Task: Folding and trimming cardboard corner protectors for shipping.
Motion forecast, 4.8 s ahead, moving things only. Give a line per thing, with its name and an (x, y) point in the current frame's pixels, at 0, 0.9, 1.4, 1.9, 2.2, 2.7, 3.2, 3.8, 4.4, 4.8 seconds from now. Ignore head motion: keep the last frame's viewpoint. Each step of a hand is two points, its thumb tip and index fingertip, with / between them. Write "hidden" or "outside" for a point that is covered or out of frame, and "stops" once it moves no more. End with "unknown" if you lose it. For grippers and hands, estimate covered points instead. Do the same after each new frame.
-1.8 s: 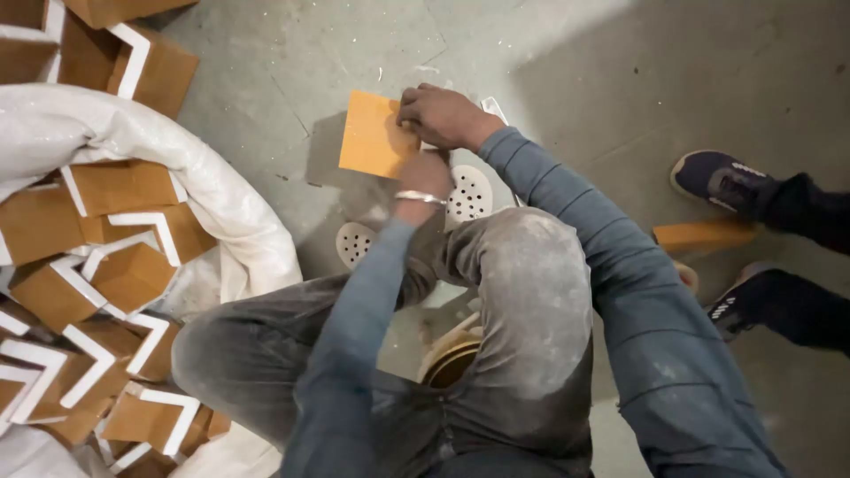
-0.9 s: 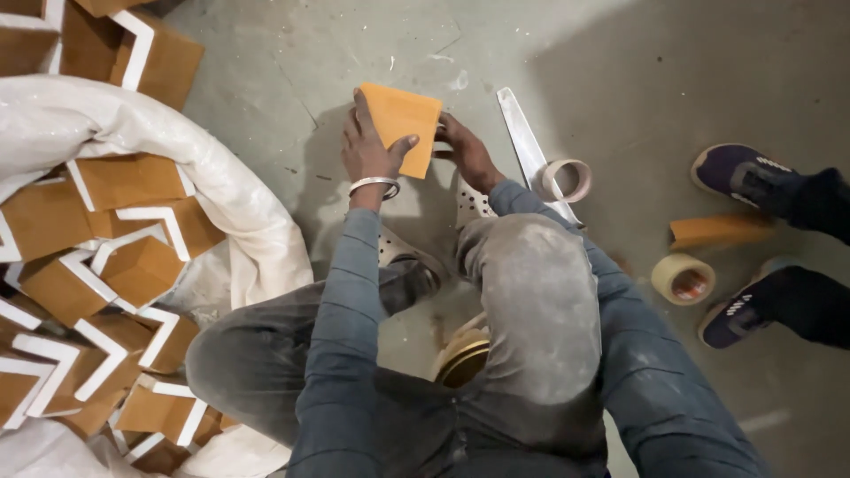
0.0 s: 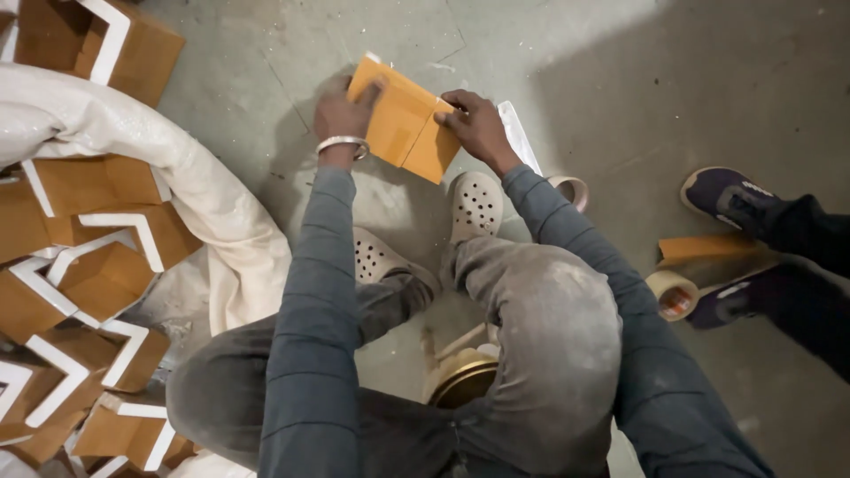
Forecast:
brown cardboard corner protector with white foam lining: (402, 119) (409, 129) (410, 129) (398, 125) (398, 132) (395, 135) (410, 143) (406, 138) stops
whitish tape roll: (568, 194) (568, 194) (568, 175) (417, 116) (384, 119) (388, 123) (390, 117) (430, 149) stops
left hand: (370, 74)/(351, 81) (427, 151)/(351, 79) (432, 151)/(356, 81) (420, 148)/(349, 98) (417, 151)/(349, 96) (384, 110)/(377, 101) (379, 95)/(379, 97) (352, 85)/(357, 92) (366, 75)/(370, 93) (392, 129)/(349, 99)
right hand: (437, 117)/(443, 101) (436, 124)/(444, 110) (543, 208)/(566, 182) (443, 138)/(442, 126) (412, 129)/(412, 124) (408, 129)/(404, 117) (401, 138)/(412, 124) (432, 167)/(443, 158) (431, 161)/(441, 155) (432, 158)/(439, 151)

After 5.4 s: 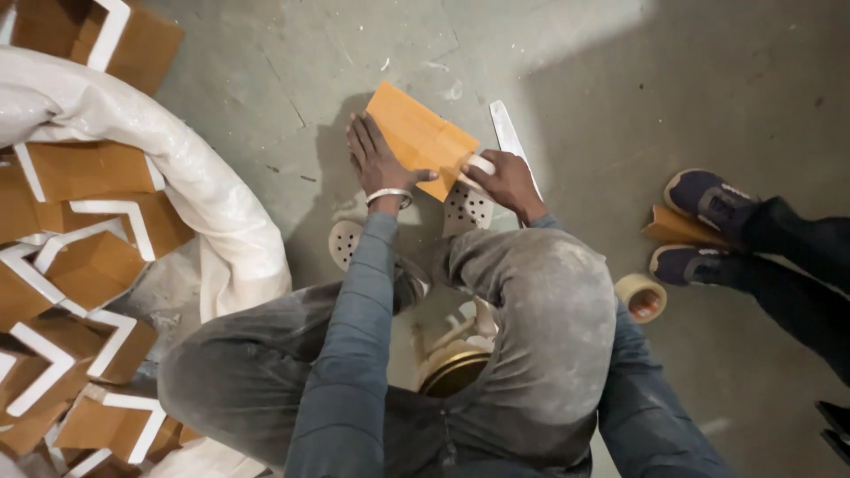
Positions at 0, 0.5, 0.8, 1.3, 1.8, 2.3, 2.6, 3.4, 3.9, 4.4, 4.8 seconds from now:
brown cardboard corner protector with white foam lining: (420, 139) (424, 139) (400, 139) (409, 155) (394, 144) (332, 98) (333, 106) (406, 176) (393, 135) (396, 130) (386, 136)
whitish tape roll: (477, 170) (483, 170) (472, 170) (474, 174) (438, 149) (395, 163) (393, 158) (391, 153) (419, 157) (447, 160) hidden
left hand: (435, 175)/(359, 113) (438, 176)/(366, 110) (466, 189)/(442, 132) (382, 132)/(362, 142) (361, 116)/(319, 108) (331, 119)/(271, 83) (297, 83)/(274, 64) (378, 160)/(356, 132) (420, 172)/(360, 133) (424, 173)/(344, 127) (432, 162)/(436, 135)
right hand: (464, 168)/(478, 166) (471, 170)/(478, 168) (460, 171)/(469, 165) (461, 175)/(475, 172) (422, 138)/(428, 127) (379, 153)/(389, 144) (380, 148)/(385, 139) (376, 135)/(386, 134) (402, 142)/(408, 128) (433, 159)/(435, 156) (433, 161)/(429, 142)

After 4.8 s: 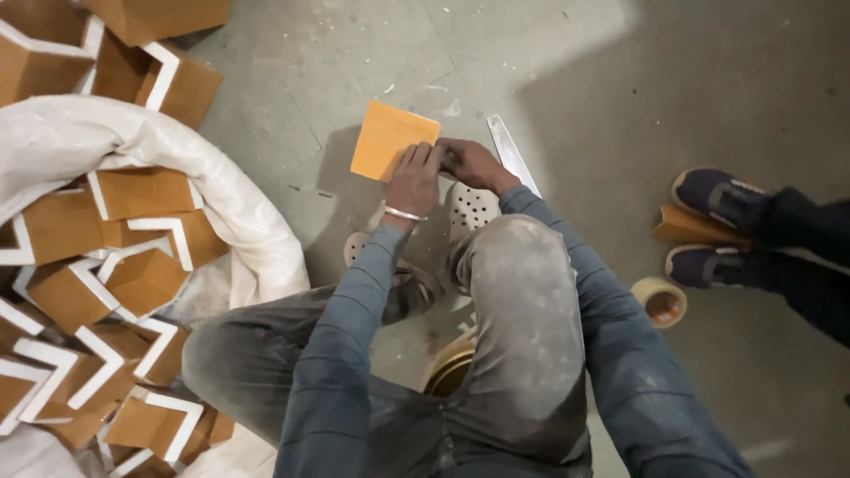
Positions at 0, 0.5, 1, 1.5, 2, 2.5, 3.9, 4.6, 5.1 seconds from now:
brown cardboard corner protector with white foam lining: (393, 142) (395, 142) (383, 144) (364, 147) (358, 143) (359, 135) (97, 83) hidden hidden
left hand: (436, 165)/(439, 141) (449, 156)/(450, 143) (446, 154)/(445, 157) (424, 151)/(425, 154) (426, 149)/(424, 133) (367, 147)/(349, 137) (327, 192)/(305, 190) (239, 397)/(221, 399) (182, 413)/(140, 441)
right hand: (438, 166)/(435, 149) (449, 160)/(447, 139) (447, 166)/(448, 157) (515, 190)/(510, 180) (405, 151)/(385, 139) (410, 143)/(384, 143) (237, 77)/(216, 10) (415, 278)/(393, 229) (498, 185)/(494, 142)

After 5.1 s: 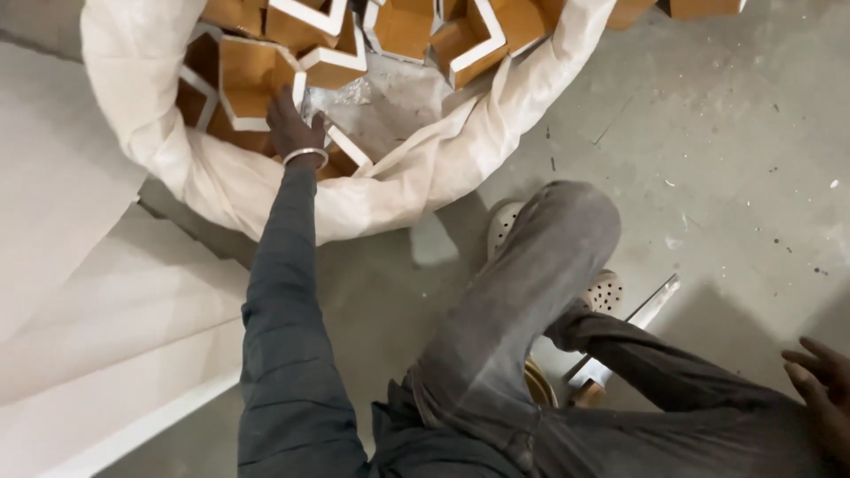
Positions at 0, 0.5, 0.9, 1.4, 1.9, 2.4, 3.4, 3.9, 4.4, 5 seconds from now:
brown cardboard corner protector with white foam lining: hidden outside outside outside (755, 241) (691, 271) (687, 272) (732, 295) (698, 275) (704, 275)
brown cardboard corner protector with white foam lining: hidden (299, 19) (301, 15) (511, 22) (762, 284) (667, 303) (765, 412) stops
left hand: (324, 118)/(285, 85) (252, 12)/outside (281, 33)/(276, 15) (471, 92)/(461, 24) (687, 300)/(731, 266) (656, 301)/(668, 281) (681, 292)/(672, 276) (690, 293)/(713, 267) (660, 292)/(681, 279) (669, 294)/(693, 283)
right hand: (788, 363)/(810, 340) (791, 386)/(821, 372) (785, 390)/(812, 373) (784, 346)/(797, 323) (781, 312)/(795, 282) (680, 310)/(693, 312) (681, 338)/(710, 321) (695, 332)/(725, 321) (664, 376)/(690, 374) (675, 374)/(680, 371)

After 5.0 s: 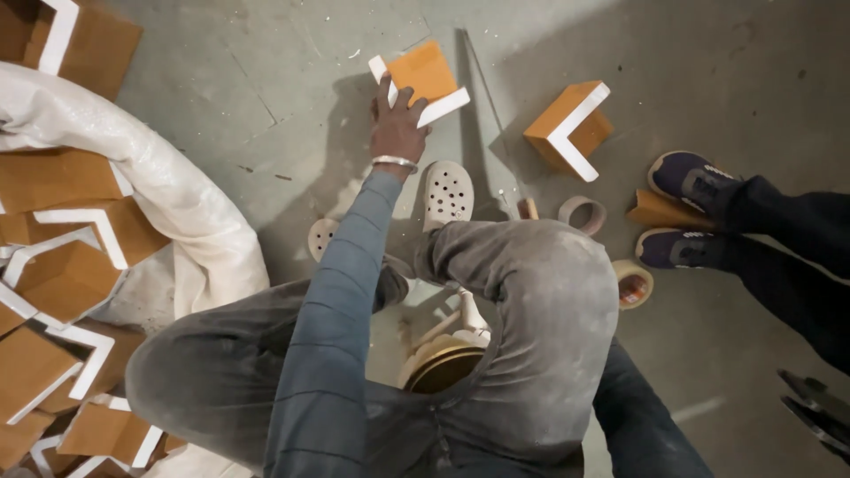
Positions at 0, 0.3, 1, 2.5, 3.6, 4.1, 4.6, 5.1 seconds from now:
hand saw with wooden handle: (493, 139) (504, 105) (453, 90) (446, 85) (438, 76) (447, 84) (434, 55) (440, 68)
brown cardboard corner protector with white foam lining: (421, 84) (430, 67) (428, 66) (426, 63) (426, 54) (427, 46) stops
left hand: (430, 131)/(426, 100) (435, 116)/(433, 92) (435, 114)/(431, 91) (435, 112)/(429, 88) (439, 112)/(427, 72) (436, 91)/(429, 76) (424, 85)/(429, 81) (428, 82)/(430, 84)
right hand: (495, 199)/(503, 179) (493, 187)/(495, 175) (470, 159)/(476, 145) (470, 150)/(475, 138) (471, 145)/(477, 134) (474, 141)/(482, 133) (459, 114)/(465, 103) (468, 134)/(476, 120)

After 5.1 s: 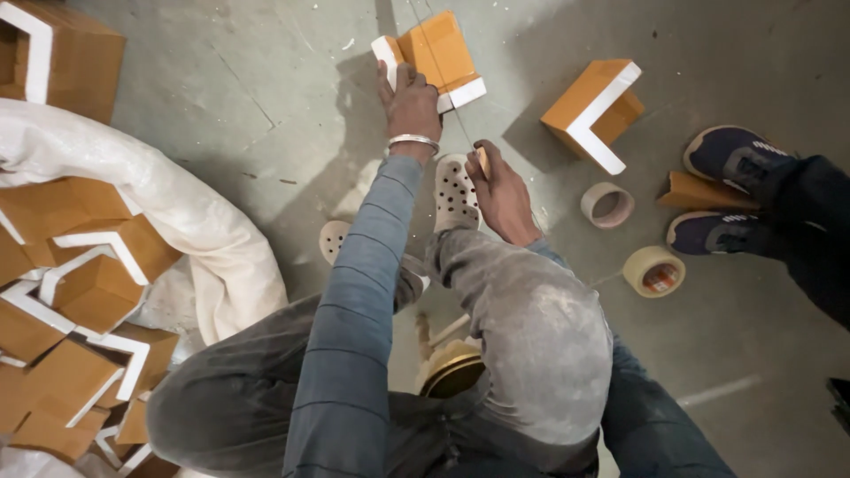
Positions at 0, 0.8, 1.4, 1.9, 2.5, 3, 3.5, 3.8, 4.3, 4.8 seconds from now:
hand saw with wooden handle: (442, 77) (413, 43) (418, 65) (450, 103) (438, 101) (452, 118) (427, 78) (431, 77) (463, 158) (439, 103)
brown cardboard corner protector with white foam lining: (430, 64) (421, 63) (440, 108) (444, 90) (447, 98) (445, 96) (441, 96) (447, 98) (443, 112) (441, 92)
left hand: (428, 99)/(431, 100) (427, 96)/(425, 88) (422, 70)/(420, 89) (411, 41)/(413, 70) (400, 42)/(403, 72) (402, 43)/(403, 76) (401, 48)/(401, 81) (402, 49)/(401, 83) (403, 54)/(403, 81) (394, 48)/(395, 80)
right hand: (469, 163)/(478, 143) (455, 128)/(458, 99) (451, 145)/(459, 129) (488, 194)/(498, 184) (472, 173)/(483, 154) (497, 204)/(505, 194) (469, 158)/(475, 119) (479, 172)/(479, 142) (519, 245)/(523, 230) (492, 197)/(495, 174)

